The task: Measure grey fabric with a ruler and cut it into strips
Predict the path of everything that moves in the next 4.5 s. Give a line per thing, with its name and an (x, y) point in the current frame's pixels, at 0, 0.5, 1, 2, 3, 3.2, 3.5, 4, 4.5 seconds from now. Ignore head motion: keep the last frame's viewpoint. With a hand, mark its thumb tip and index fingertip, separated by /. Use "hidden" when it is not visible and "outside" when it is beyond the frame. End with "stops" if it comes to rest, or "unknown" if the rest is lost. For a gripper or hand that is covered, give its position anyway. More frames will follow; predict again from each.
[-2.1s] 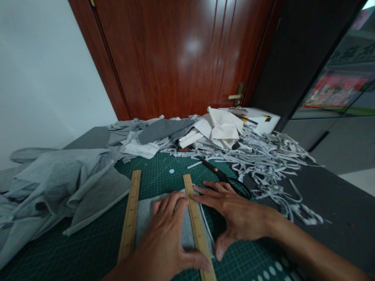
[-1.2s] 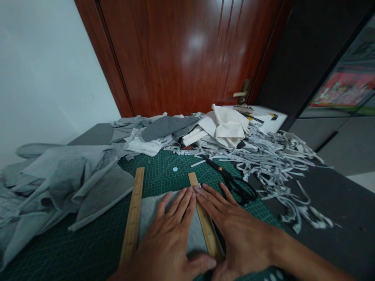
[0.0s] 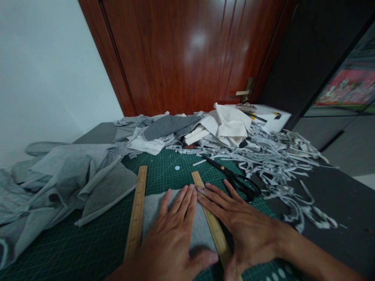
small blue tailor's chalk: (178, 168) (178, 168) (178, 168) (178, 168) (178, 167) (179, 168) (181, 169) (184, 172) (194, 186)
left hand: (213, 255)/(201, 197) (207, 244)/(201, 197) (208, 244)/(201, 197) (207, 243)/(200, 197) (176, 169)/(177, 173) (176, 166)/(176, 172) (175, 168)/(177, 172) (184, 171)/(185, 174) (194, 181)/(196, 191)

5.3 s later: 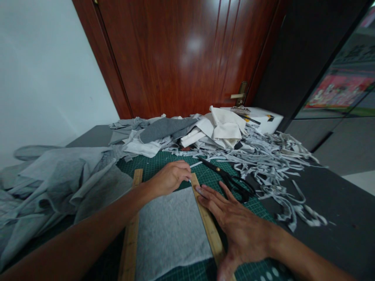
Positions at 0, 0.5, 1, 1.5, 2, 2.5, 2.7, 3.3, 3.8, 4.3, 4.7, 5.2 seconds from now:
small blue tailor's chalk: (189, 180) (193, 194) (197, 204) (192, 189) (194, 195) (198, 203) (191, 222) (197, 203) hidden hidden hidden hidden
left hand: (191, 176)/(192, 186) (195, 186)/(197, 196) (198, 196)/(199, 208) (191, 186)/(192, 195) (193, 189)/(194, 199) (198, 200)/(201, 209) (191, 215)/(193, 224) (195, 196)/(197, 208) (196, 198)/(197, 208) (207, 214)/(201, 219) (211, 225)/(201, 232) (221, 251)/(208, 253)

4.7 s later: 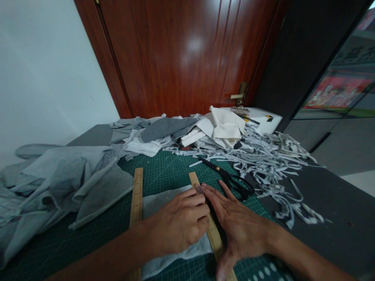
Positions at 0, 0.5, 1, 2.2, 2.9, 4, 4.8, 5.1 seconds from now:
wooden ruler: (211, 224) (211, 224) (211, 224) (218, 224) (225, 219) stops
small grey fabric rectangle: (171, 226) (171, 226) (171, 226) (183, 225) (175, 245) (183, 255) (181, 243) (176, 243)
small blue tailor's chalk: hidden hidden hidden (176, 238) (164, 255) hidden hidden hidden
left hand: (211, 222)/(201, 228) (221, 247)/(208, 249) (227, 272)/(217, 280) (171, 239)/(189, 219) (149, 254)/(176, 246) (190, 220)/(204, 205) (201, 237)/(200, 202) (176, 206)/(188, 200)
right hand: outside/(201, 187) outside/(199, 187) outside/(199, 186) (226, 275)/(200, 193) (196, 255)/(186, 237) outside outside outside

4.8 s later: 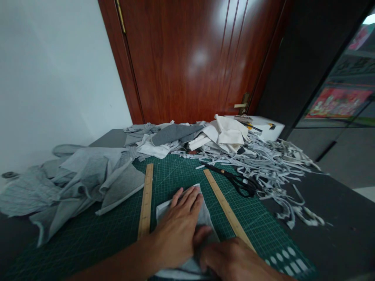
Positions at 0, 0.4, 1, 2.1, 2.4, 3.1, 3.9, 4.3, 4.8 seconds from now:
wooden ruler: (145, 213) (145, 213) (145, 213) (145, 213) (145, 213) (145, 213) (129, 226) (151, 226) (156, 223)
small grey fabric rectangle: (189, 234) (184, 234) (182, 240) (174, 240) (169, 247) (169, 246) (168, 244) (181, 240) (180, 241)
left hand: (206, 229)/(205, 199) (184, 201)/(195, 197) (184, 197)/(197, 190) (165, 247)/(179, 246) (152, 243)/(152, 252) (147, 247)/(149, 244) (130, 238)/(146, 218) (165, 242)/(162, 217) (162, 242)/(167, 218)
right hand: (200, 280)/(205, 276) outside outside (175, 234)/(163, 230) (164, 237)/(162, 232) (151, 267)/(147, 240) outside/(155, 197) outside/(157, 189) outside/(152, 201)

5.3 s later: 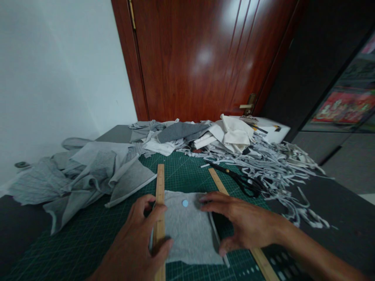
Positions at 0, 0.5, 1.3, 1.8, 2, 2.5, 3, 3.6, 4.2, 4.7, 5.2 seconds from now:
wooden ruler: (238, 218) (238, 218) (235, 213) (239, 215) (242, 209) (221, 207) (242, 209) (216, 214) (219, 221) (222, 221) (228, 218)
wooden ruler: (159, 219) (162, 205) stops
small grey fabric rectangle: (189, 229) (187, 221) (189, 220) (189, 221) (189, 221) (189, 221) (188, 221) (188, 220) (188, 220) stops
left hand: (163, 235)/(166, 210) (209, 240)/(216, 233) (218, 246)/(220, 201) (220, 248)/(218, 199) (220, 246)/(217, 196) (221, 243)/(217, 199) (220, 246)/(213, 194) (213, 238)/(219, 199) (219, 240)/(215, 196) (214, 236)/(220, 199) (217, 239)/(220, 202)
right hand: (221, 257)/(198, 212) (216, 248)/(205, 215) (232, 209)/(231, 204) (236, 207)/(227, 198) (241, 199)/(228, 187) (219, 206)/(211, 195) (227, 195)/(223, 187) (211, 214)/(207, 208) (223, 228)/(207, 204) (224, 228)/(208, 204) (231, 223)/(225, 201)

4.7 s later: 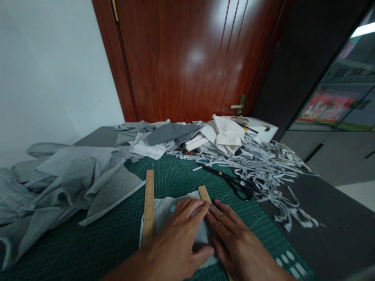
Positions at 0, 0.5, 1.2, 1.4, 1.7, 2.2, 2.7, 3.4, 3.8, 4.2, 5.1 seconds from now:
wooden ruler: (216, 231) (222, 226) (230, 229) (230, 228) (230, 227) (232, 224) (202, 221) (203, 224) (201, 227) (209, 229) (215, 227)
left hand: (207, 249)/(213, 206) (211, 253)/(213, 210) (215, 261)/(208, 202) (215, 263)/(209, 204) (214, 263)/(209, 205) (214, 264)/(209, 207) (213, 254)/(219, 212) (212, 250)/(219, 212) (197, 251)/(213, 211) (202, 257)/(206, 219) (193, 249)/(208, 221)
right hand: (218, 237)/(201, 212) (226, 231)/(218, 207) (233, 233)/(223, 203) (234, 230)/(227, 220) (234, 226)/(226, 218) (228, 217)/(232, 223) (193, 211)/(192, 211) (203, 228)/(196, 211) (200, 231)/(197, 201) (208, 231)/(199, 200) (213, 230)/(202, 199)

